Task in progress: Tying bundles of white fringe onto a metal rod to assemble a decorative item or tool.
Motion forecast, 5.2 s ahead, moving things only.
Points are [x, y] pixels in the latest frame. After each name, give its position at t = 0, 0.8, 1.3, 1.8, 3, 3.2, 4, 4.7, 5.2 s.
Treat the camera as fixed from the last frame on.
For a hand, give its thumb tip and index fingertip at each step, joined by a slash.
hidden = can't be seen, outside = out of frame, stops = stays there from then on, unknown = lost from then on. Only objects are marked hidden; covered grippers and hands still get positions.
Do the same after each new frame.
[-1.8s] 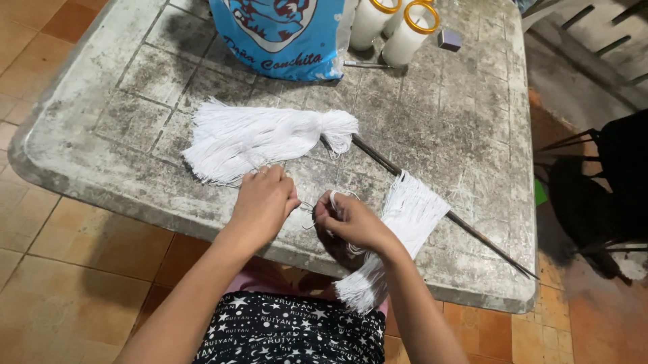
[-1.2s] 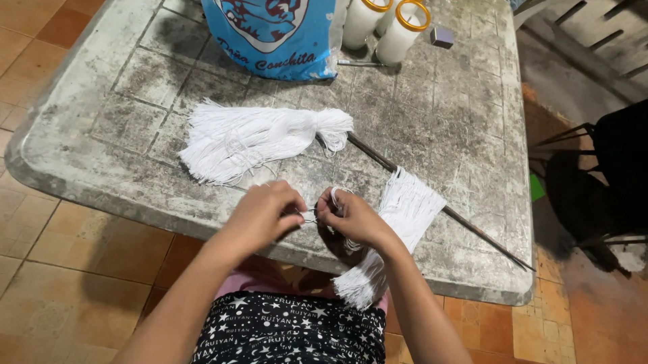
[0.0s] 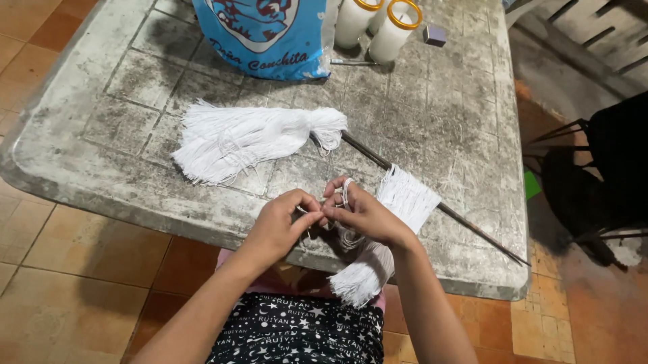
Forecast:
small looped bunch of white strings: [346, 207] [347, 218] [344, 217] [408, 177] [366, 202] [376, 207] [352, 200] [390, 218] [390, 202]
left hand: [322, 218]/[315, 216] [326, 211]/[315, 199] [326, 217]/[311, 201] [283, 207]/[270, 187] [339, 210]/[345, 200] [351, 205]/[350, 194] [331, 202]/[321, 187] [381, 215]/[363, 219] [372, 258]/[367, 260]
right hand: [326, 212]/[324, 196] [324, 203]/[324, 204] [326, 205]/[319, 202] [399, 163]/[403, 169] [344, 204]/[350, 208] [365, 200]/[370, 202] [335, 199]/[336, 193] [383, 217]/[387, 211] [376, 201]/[385, 200]

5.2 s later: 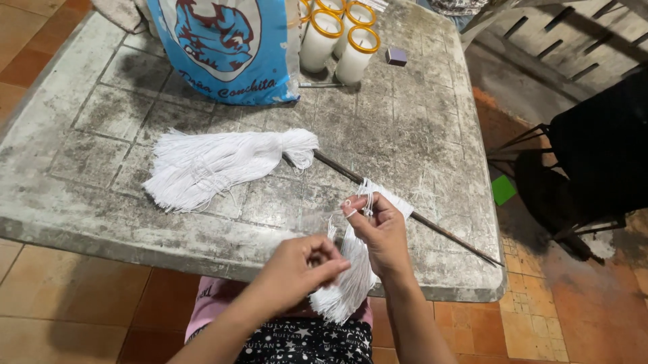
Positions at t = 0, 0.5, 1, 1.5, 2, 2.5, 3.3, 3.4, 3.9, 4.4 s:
small looped bunch of white strings: [359, 210] [349, 215] [343, 215] [332, 221] [337, 219] [351, 216] [343, 214] [344, 216] [335, 227] [337, 222]
left hand: [344, 265]/[340, 268] [330, 209]/[327, 215] [323, 208]/[326, 208] [307, 201]/[304, 198] [298, 206]/[294, 195] [320, 210]/[317, 202] [338, 203]/[334, 205] [335, 209]/[334, 213] [322, 204]/[325, 207] [326, 216]/[329, 219]
right hand: [345, 210]/[355, 209] [336, 221]/[349, 205] [346, 209]/[349, 203] [332, 215]/[326, 217] [330, 209]/[330, 208] [378, 188]/[359, 194] [343, 200]/[348, 201] [343, 202]/[347, 205] [376, 200]/[372, 216] [352, 209]/[321, 211]

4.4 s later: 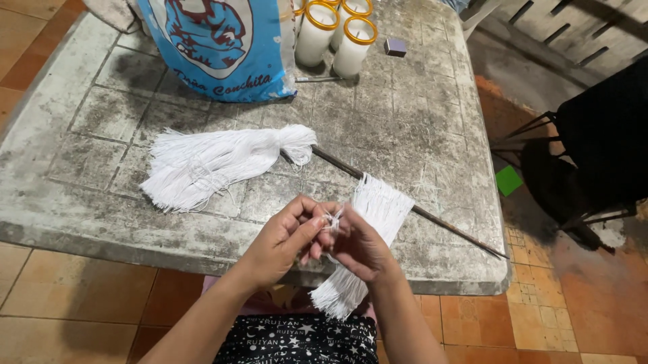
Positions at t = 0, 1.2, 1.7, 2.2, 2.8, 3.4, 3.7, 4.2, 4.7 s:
small looped bunch of white strings: [333, 222] [336, 230] [337, 228] [336, 227] [327, 227] [333, 223] [328, 228] [332, 221] [325, 202]
left hand: [320, 217]/[324, 220] [327, 236]/[328, 235] [330, 243]/[325, 228] [332, 219]/[331, 218] [318, 223]/[321, 232] [321, 219]/[321, 227] [312, 200]/[326, 201] [313, 219]/[306, 216] [272, 238]/[270, 241]
right hand: [349, 208]/[318, 210] [352, 213]/[354, 219] [353, 205]/[348, 214] [334, 205]/[338, 200] [335, 202]/[326, 203] [326, 215]/[325, 215] [329, 202]/[321, 211] [355, 174]/[317, 162] [372, 141]/[352, 132]

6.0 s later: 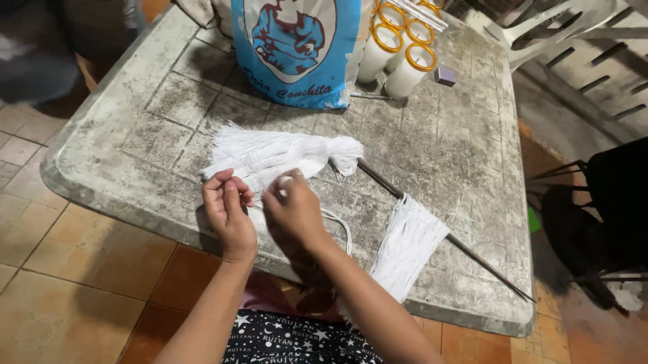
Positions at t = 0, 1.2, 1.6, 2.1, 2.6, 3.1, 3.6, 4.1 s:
small looped bunch of white strings: [319, 210] [377, 225] [408, 216] [427, 220] [429, 225] [421, 217] [394, 224] [442, 221]
left hand: [228, 185]/[229, 175] [315, 190]/[321, 201] [305, 202]/[303, 213] [298, 212]/[300, 205] [293, 241]/[283, 240] [301, 226]/[293, 227] [369, 224]/[381, 208] [318, 212]/[318, 211]
right hand: [261, 195]/[271, 196] [389, 203]/[389, 195] [420, 194]/[427, 188] [435, 197]/[438, 193] [436, 198]/[440, 193] [410, 203]/[412, 201] [356, 231]/[363, 225] [433, 209]/[442, 213]

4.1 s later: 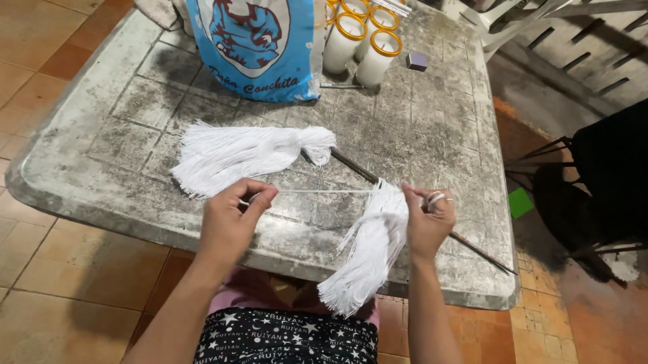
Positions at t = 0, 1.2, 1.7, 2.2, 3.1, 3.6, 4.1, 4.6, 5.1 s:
small looped bunch of white strings: [405, 196] [355, 224] [374, 217] [366, 219] [348, 228] [354, 228] [356, 224] [365, 215] [313, 206]
left hand: [276, 196]/[277, 196] [353, 216]/[355, 207] [365, 213]/[359, 212] [360, 209]/[364, 206] [337, 198]/[340, 205] [332, 192]/[335, 198] [356, 208]/[362, 200] [348, 242]/[353, 259] [315, 246]/[316, 220]
right hand: [401, 188]/[410, 191] [355, 216]/[358, 211] [357, 212]/[362, 207] [363, 209]/[362, 213] [358, 220]/[353, 222] [360, 219]/[357, 216] [350, 214]/[349, 219] [394, 179]/[349, 172] [288, 197]/[276, 182]

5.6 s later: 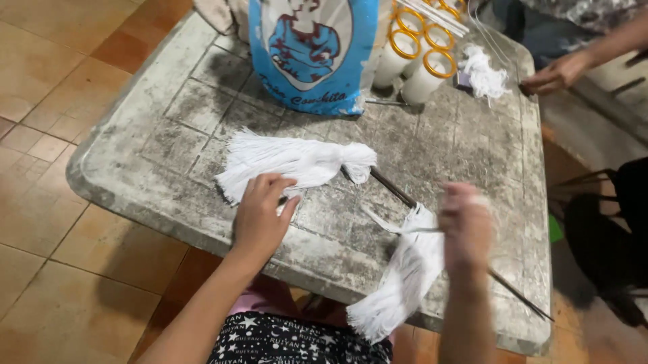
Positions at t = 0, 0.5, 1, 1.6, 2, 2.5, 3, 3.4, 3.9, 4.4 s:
large knotted bundle of white strings: [291, 164] [262, 174] [356, 174] [299, 186] [290, 181] [298, 150] [282, 143] [290, 110] stops
small looped bunch of white strings: [420, 227] [392, 236] [431, 195] [400, 203] [383, 189] [392, 180] outside outside outside [484, 208]
metal rod with white fringe tied on: [425, 238] [438, 270] [464, 231] stops
left hand: [298, 201]/[295, 183] [320, 155]/[317, 135] [318, 172]/[325, 152] [312, 239]/[308, 242] [331, 214]/[332, 209] [324, 204]/[346, 196] [311, 161]/[299, 172] outside outside/[565, 30] [352, 175]/[356, 186]
right hand: [460, 193]/[446, 182] [394, 195]/[393, 193] [437, 160]/[433, 175] [394, 177]/[393, 174] [354, 174]/[366, 175] [369, 173]/[373, 178] outside outside outside [477, 191]/[471, 206]

